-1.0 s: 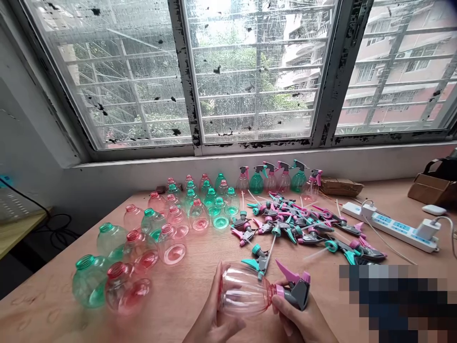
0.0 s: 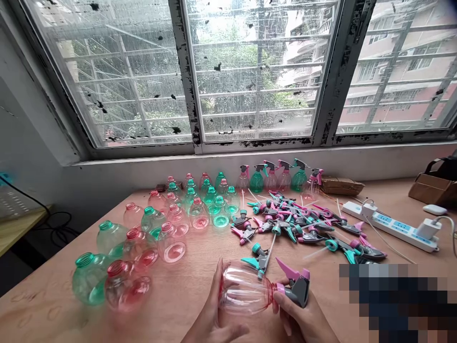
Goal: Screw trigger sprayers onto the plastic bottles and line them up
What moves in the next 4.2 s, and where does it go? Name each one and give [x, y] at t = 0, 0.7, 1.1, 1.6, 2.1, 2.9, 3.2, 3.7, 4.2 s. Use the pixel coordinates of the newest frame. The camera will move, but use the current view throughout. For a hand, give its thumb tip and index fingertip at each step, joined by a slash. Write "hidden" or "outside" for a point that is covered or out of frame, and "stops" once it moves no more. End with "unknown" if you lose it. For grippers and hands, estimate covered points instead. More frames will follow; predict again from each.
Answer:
left hand: [240, 320]/[221, 262] [237, 314]/[225, 263] [240, 316]/[220, 261] [239, 312]/[221, 260] [236, 314]/[220, 261] [234, 310]/[224, 263] [240, 314]/[222, 259] [236, 311]/[224, 261] [235, 307]/[223, 262]

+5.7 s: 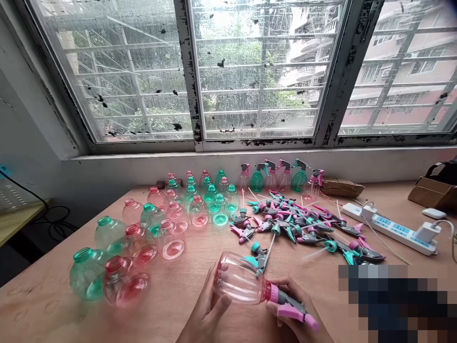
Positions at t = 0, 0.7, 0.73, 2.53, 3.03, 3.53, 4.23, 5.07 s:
clear pink plastic bottle: [241, 278] [241, 286] [240, 287] [298, 186] stops
pink and grey trigger sprayer: [293, 307] [292, 293] [292, 292] [299, 168] stops
clear pink plastic bottle: [171, 240] [171, 240] [171, 240] [171, 240] [171, 240] [171, 240] [180, 243] [219, 265]
left hand: [225, 292]/[221, 259] [236, 303]/[224, 261] [237, 305]/[225, 262] unknown
right hand: [270, 303]/[266, 289] [272, 293]/[265, 286] [273, 292]/[265, 287] [291, 174]/[304, 170] [269, 194]/[270, 192] [263, 199]/[263, 196] [277, 168]/[277, 162] [278, 225]/[278, 219]

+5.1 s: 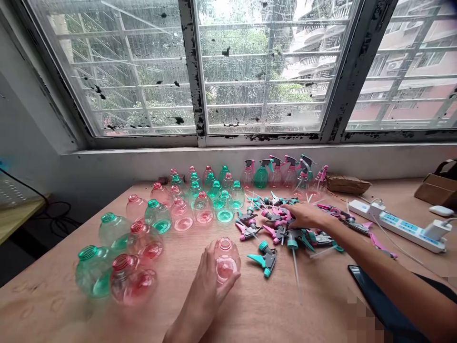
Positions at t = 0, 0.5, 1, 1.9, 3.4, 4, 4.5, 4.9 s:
clear pink plastic bottle: [226, 261] [239, 272] [250, 273] [251, 276] [256, 278] [254, 278] stops
pink and grey trigger sprayer: [291, 213] [400, 225] [375, 292] [304, 282] [314, 283] stops
left hand: [230, 269]/[218, 240] [242, 289]/[229, 257] [237, 290]/[246, 260] [255, 301]/[229, 249] [252, 305]/[234, 254] [248, 299]/[231, 253] [250, 302]/[233, 254] [255, 308]/[236, 253]
right hand: [284, 221]/[284, 215] [403, 224]/[370, 190] [376, 275]/[349, 260] [287, 290]/[284, 276] [292, 287]/[293, 289] [290, 288]/[289, 284] stops

